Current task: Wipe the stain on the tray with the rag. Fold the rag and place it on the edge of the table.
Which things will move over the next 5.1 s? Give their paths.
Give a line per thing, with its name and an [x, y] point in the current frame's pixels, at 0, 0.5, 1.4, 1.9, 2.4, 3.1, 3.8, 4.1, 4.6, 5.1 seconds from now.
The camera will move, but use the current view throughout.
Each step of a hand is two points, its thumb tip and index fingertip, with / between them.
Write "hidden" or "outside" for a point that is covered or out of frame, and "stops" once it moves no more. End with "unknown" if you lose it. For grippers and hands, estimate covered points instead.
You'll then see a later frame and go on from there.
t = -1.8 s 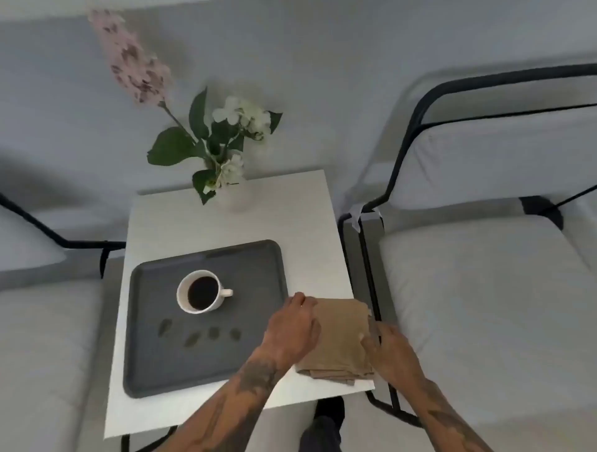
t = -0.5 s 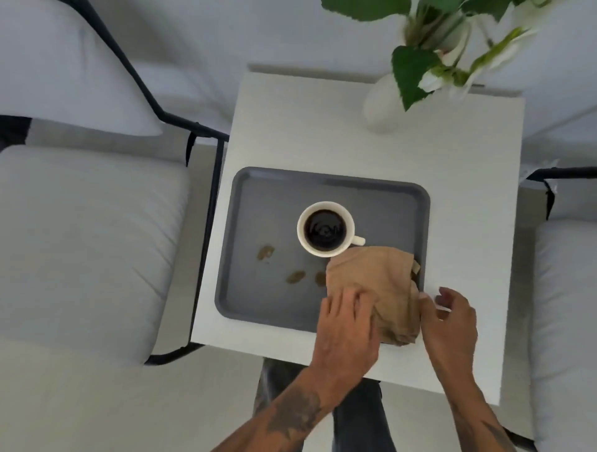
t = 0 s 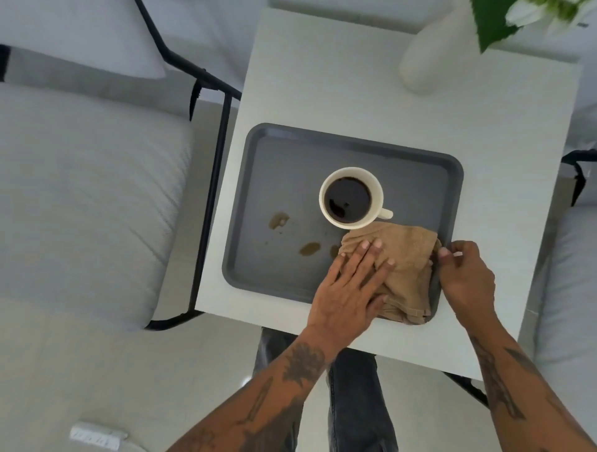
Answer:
brown cloth rag: [392, 270] [350, 268] [299, 247] [300, 247] [359, 280] [284, 253] [287, 265] [338, 362] [460, 373] [435, 302]
left hand: [383, 291]/[386, 257] [337, 283]/[340, 250] [310, 255]/[290, 213] [306, 252]/[297, 220] [379, 304]/[368, 270] [298, 274]/[286, 235] [275, 296]/[279, 279] [369, 430]/[392, 425] [516, 444]/[546, 431] [451, 359]/[470, 354]
right hand: [446, 248]/[449, 250] [440, 252]/[445, 248] [440, 253]/[446, 249] [440, 253]/[447, 249] [437, 252]/[445, 243] [440, 257]/[446, 245] [449, 272]/[472, 242] [436, 438]/[397, 383] outside [546, 401]/[538, 372]

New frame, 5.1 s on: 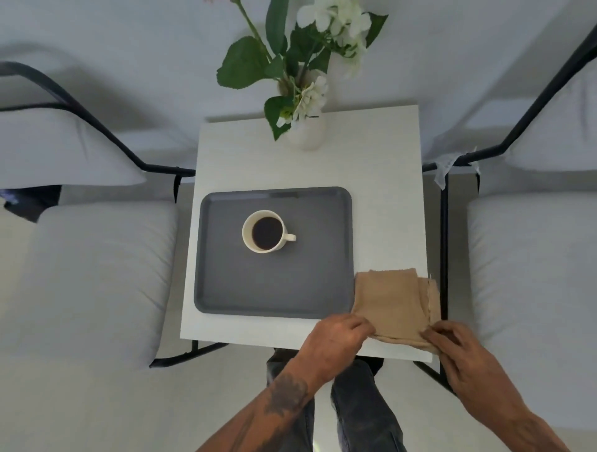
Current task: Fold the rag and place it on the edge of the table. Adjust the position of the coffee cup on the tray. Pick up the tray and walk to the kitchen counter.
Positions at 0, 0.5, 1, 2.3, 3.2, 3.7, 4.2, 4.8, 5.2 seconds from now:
brown cloth rag: [395, 306] [389, 313] [394, 319] [394, 319] [394, 319] [394, 319] [394, 319] hidden hidden
gray plastic tray: [275, 252] [275, 252] [275, 252] [275, 252] [269, 251] [195, 234] hidden hidden hidden
white cup of coffee: [264, 232] [264, 232] [263, 232] [256, 246] [268, 249] [180, 219] hidden hidden hidden
left hand: [353, 339]/[367, 331] [238, 275]/[235, 263] [254, 256]/[256, 207] [241, 265]/[237, 221] [220, 284]/[209, 245] [103, 286]/[95, 217] unknown
right hand: [440, 362]/[429, 338] [367, 316]/[373, 298] [257, 254]/[273, 205] [259, 263]/[280, 218] [317, 273]/[332, 237] [267, 270]/[292, 200] unknown

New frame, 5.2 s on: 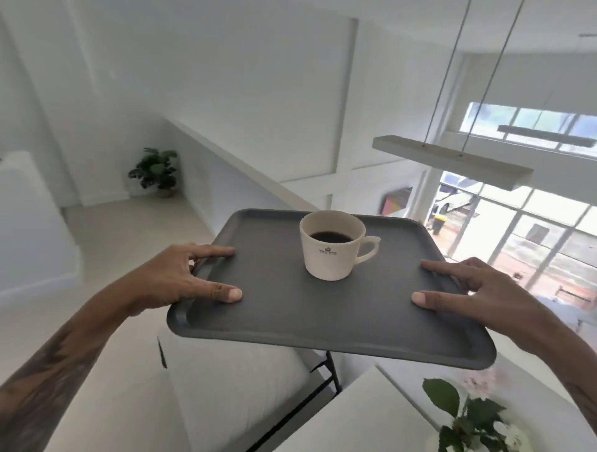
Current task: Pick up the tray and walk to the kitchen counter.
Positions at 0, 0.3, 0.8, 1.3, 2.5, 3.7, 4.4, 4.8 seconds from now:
gray plastic tray: [328, 278] [176, 290] outside hidden hidden hidden hidden hidden
white cup of coffee: [331, 245] [169, 254] outside hidden hidden hidden hidden hidden
left hand: [236, 298]/[241, 252] [34, 337]/[48, 285] unknown
right hand: [427, 298]/[418, 258] [271, 281]/[278, 247] outside outside unknown

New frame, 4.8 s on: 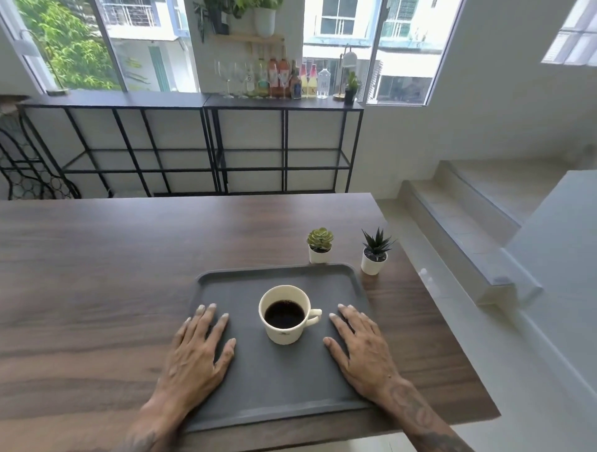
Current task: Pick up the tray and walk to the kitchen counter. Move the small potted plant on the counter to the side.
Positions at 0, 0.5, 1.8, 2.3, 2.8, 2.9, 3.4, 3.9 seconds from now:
gray plastic tray: [280, 341] [276, 326] [276, 326] [276, 326] [276, 326] [284, 336] [280, 321] [278, 315]
white cup of coffee: [285, 314] [285, 310] [285, 310] [285, 310] [285, 310] [285, 310] [282, 296] [281, 291]
round green succulent in white pot: [320, 246] [320, 246] [40, 298] [0, 365] stops
spiky dark succulent in white pot: [375, 253] [375, 253] [168, 184] [100, 268] stops
left hand: [231, 339]/[222, 323] [260, 264]/[255, 250] [72, 311]/[49, 297] [42, 371]/outside [172, 360]/[177, 338] [227, 345]/[223, 324] [244, 310]/[232, 293] [244, 304]/[233, 279]
right hand: [328, 337]/[333, 319] [371, 274]/[404, 248] [152, 197]/[164, 180] [92, 285]/[100, 265] [301, 295]/[295, 282] [342, 310]/[338, 292] [322, 305]/[326, 290] [316, 300]/[320, 282]

